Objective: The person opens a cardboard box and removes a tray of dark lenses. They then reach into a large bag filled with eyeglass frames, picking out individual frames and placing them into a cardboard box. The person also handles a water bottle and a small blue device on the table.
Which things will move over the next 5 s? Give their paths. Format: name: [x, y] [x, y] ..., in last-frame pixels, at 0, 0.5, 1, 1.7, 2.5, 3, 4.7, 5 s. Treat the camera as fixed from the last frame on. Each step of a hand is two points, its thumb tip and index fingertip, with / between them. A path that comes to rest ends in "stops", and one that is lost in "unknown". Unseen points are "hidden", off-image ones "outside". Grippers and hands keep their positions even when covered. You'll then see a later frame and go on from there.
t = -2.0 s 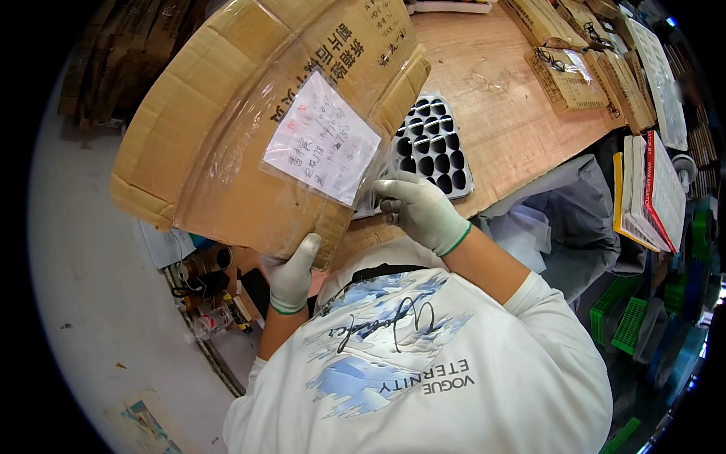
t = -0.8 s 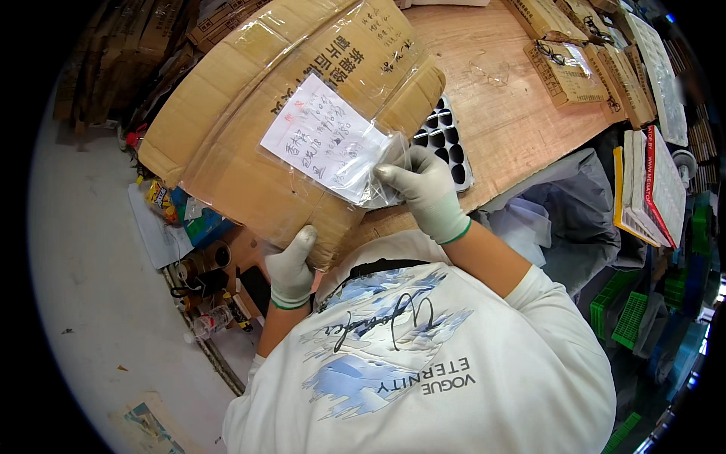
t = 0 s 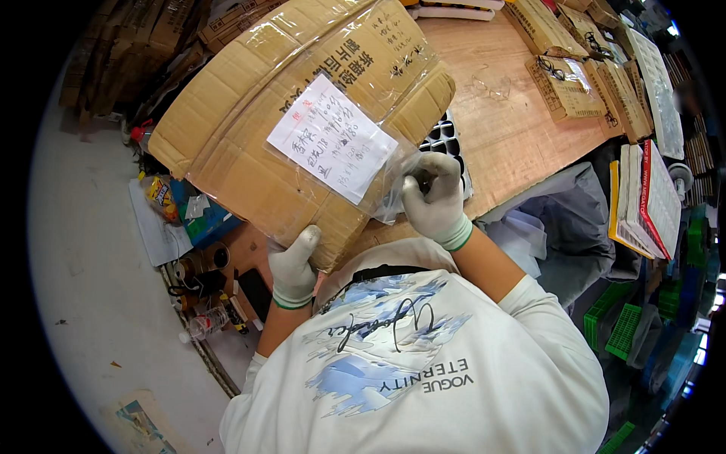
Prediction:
flattened cardboard box: [304, 128] [303, 130] [303, 130] [303, 131] [307, 127] [301, 128] [283, 121] [253, 123]
handwritten paper slip: [332, 140] [332, 141] [330, 141] [329, 141] [332, 145] [338, 147] [348, 154] [373, 172]
left hand: [310, 232]/[298, 197] [309, 235]/[300, 200] [312, 232]/[301, 200] [309, 231]/[300, 196] [307, 227]/[303, 194] [310, 232]/[302, 201] [303, 235]/[294, 208] [271, 228]/[264, 198]
right hand: [405, 179]/[420, 162] [393, 178]/[402, 175] [390, 184]/[396, 168] [381, 179]/[385, 170] [381, 194]/[374, 170] [381, 179]/[391, 169] [403, 170]/[384, 158] [422, 179]/[400, 165]

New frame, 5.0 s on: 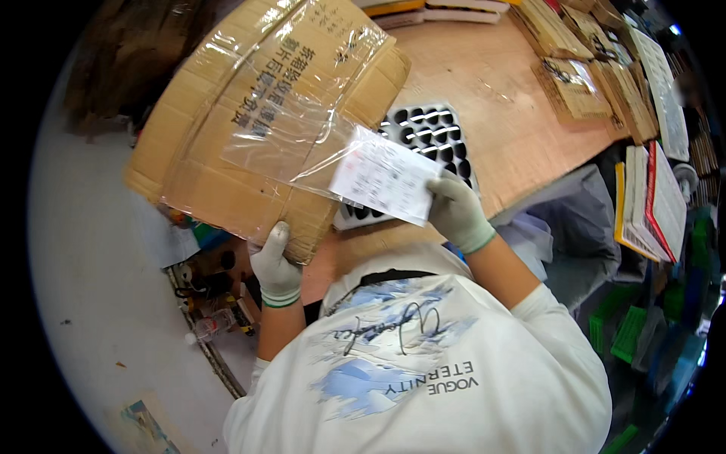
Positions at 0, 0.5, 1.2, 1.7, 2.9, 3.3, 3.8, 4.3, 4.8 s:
flattened cardboard box: [267, 125] [203, 120] outside [248, 12] hidden hidden hidden hidden hidden
handwritten paper slip: [386, 176] [405, 203] [420, 193] [411, 185] [386, 164] [372, 201] [385, 216] [385, 213] [383, 208]
left hand: [283, 230]/[277, 200] [226, 211]/[213, 189] [261, 26]/[268, 34] [249, 50]/[258, 68] [375, 177]/[383, 172] [362, 206]/[366, 204] [378, 243]/[380, 225] [376, 239]/[378, 224] [374, 232]/[373, 218]
right hand: [434, 183]/[412, 169] [445, 200]/[421, 185] [449, 201]/[430, 187] [448, 196]/[425, 181] [423, 199]/[415, 196] [417, 227]/[408, 223] [416, 228]/[407, 229] [416, 225]/[407, 230] [413, 221]/[405, 229]

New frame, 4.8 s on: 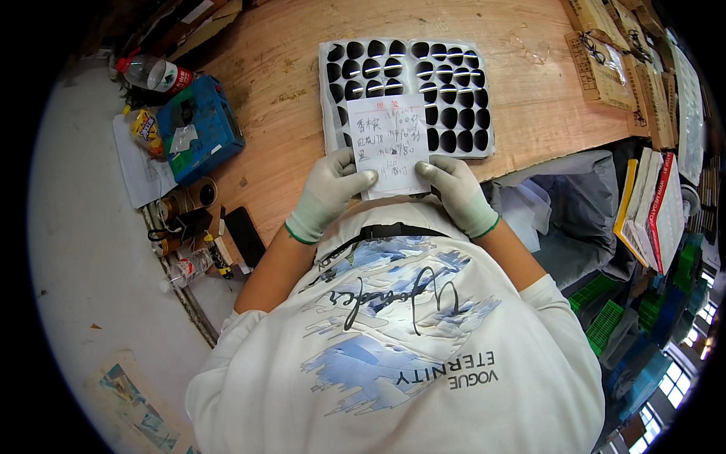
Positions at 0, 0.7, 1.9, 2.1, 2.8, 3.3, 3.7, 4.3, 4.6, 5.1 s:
handwritten paper slip: [389, 145] [416, 110] stops
yellow and black utility knife: [217, 255] [217, 255] [236, 252] [293, 187] [384, 133] stops
left hand: [374, 173]/[374, 156] [351, 176]/[350, 170] [246, 268]/[239, 268] [297, 205]/[291, 201] [361, 170]/[355, 162] [375, 211]/[368, 208] [360, 185]/[350, 183] [404, 243]/[398, 239] [474, 282]/[468, 274] [430, 266]/[422, 261]
right hand: [421, 166]/[410, 173] [438, 124]/[437, 132] [458, 157]/[465, 159] [462, 160]/[468, 162] [474, 195]/[477, 196] [447, 306]/[447, 309] [452, 316]/[448, 317] [457, 347]/[451, 347] [448, 345]/[445, 343] [469, 335]/[466, 334]

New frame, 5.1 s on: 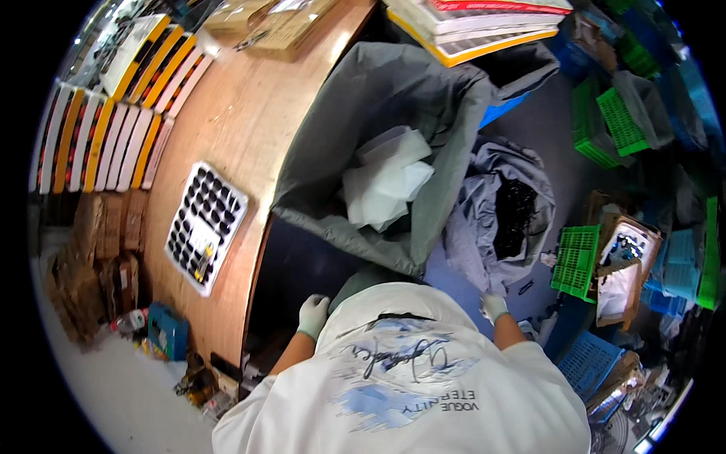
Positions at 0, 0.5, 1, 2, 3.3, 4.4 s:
gray cloth-lined bin: [383, 159] [385, 166] [397, 158] [400, 150] [409, 191] [409, 191]
white compartment tray with red rim: [499, 5] [499, 5] [499, 5] [499, 5] [335, 73] [361, 153]
left hand: [329, 296]/[328, 297] [318, 224]/[305, 209] [311, 205]/[304, 196] [318, 206]/[313, 197] [315, 213]/[306, 199] [310, 226]/[292, 218]
right hand: [479, 298]/[477, 300] [461, 246]/[461, 245] [482, 253]/[484, 253] [467, 222]/[472, 220] [344, 153]/[337, 112] [426, 253]/[440, 235]

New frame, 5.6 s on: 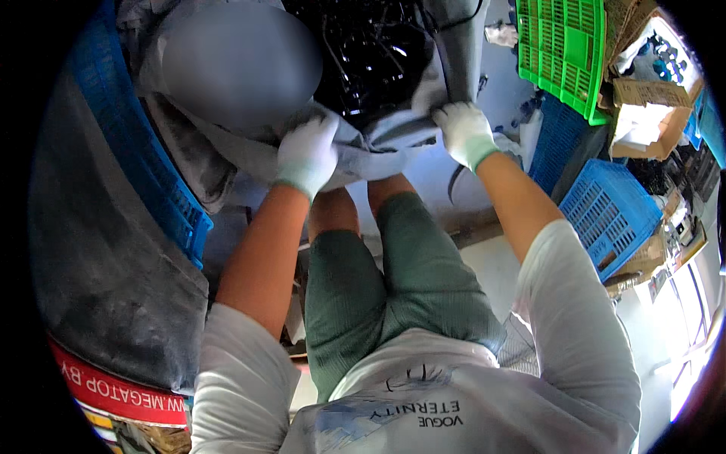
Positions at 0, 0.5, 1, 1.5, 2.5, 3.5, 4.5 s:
large gray bag of eyeglass frames: [346, 62] [335, 60] [326, 66] [311, 63] [340, 61] [352, 52] [364, 71]
left hand: [331, 143]/[330, 127] [298, 171]/[274, 171] [250, 224]/[254, 216] [244, 157]/[252, 134] [339, 178]/[333, 162] [213, 61]/[174, 56] [257, 172]/[241, 173]
right hand: [450, 128]/[441, 119] [449, 120]/[447, 114] [458, 132]/[460, 126] [403, 139]/[394, 141] [474, 99]/[468, 97] [459, 135]/[462, 128] [518, 89]/[527, 82]

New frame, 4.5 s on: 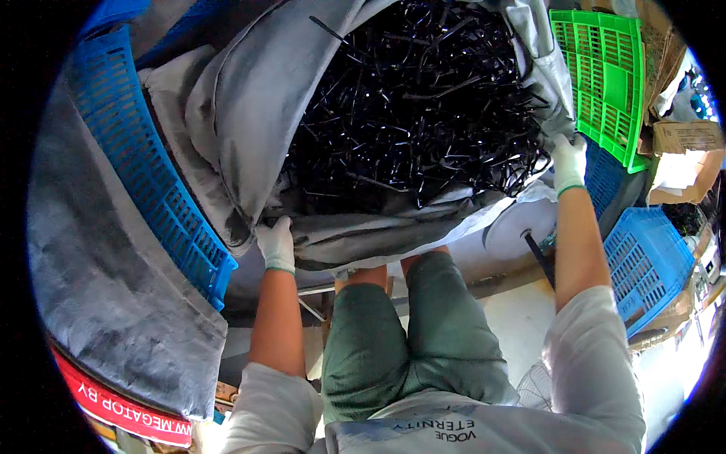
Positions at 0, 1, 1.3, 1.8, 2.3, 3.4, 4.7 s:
dark red eyeglass frame: hidden [407, 196] [414, 201] [430, 192] [498, 207] [361, 265] [338, 232]
left hand: [285, 216]/[270, 213] [358, 204]/[341, 177] [363, 208]/[353, 193] [318, 216]/[312, 232] [360, 215]/[337, 194] [364, 283]/[373, 265] [351, 244]/[355, 223]
right hand: [558, 138]/[567, 129] [406, 215]/[416, 205] [412, 212]/[421, 206] [440, 183]/[447, 174] [548, 168]/[518, 168] [389, 112]/[396, 112] [386, 147]/[410, 132]

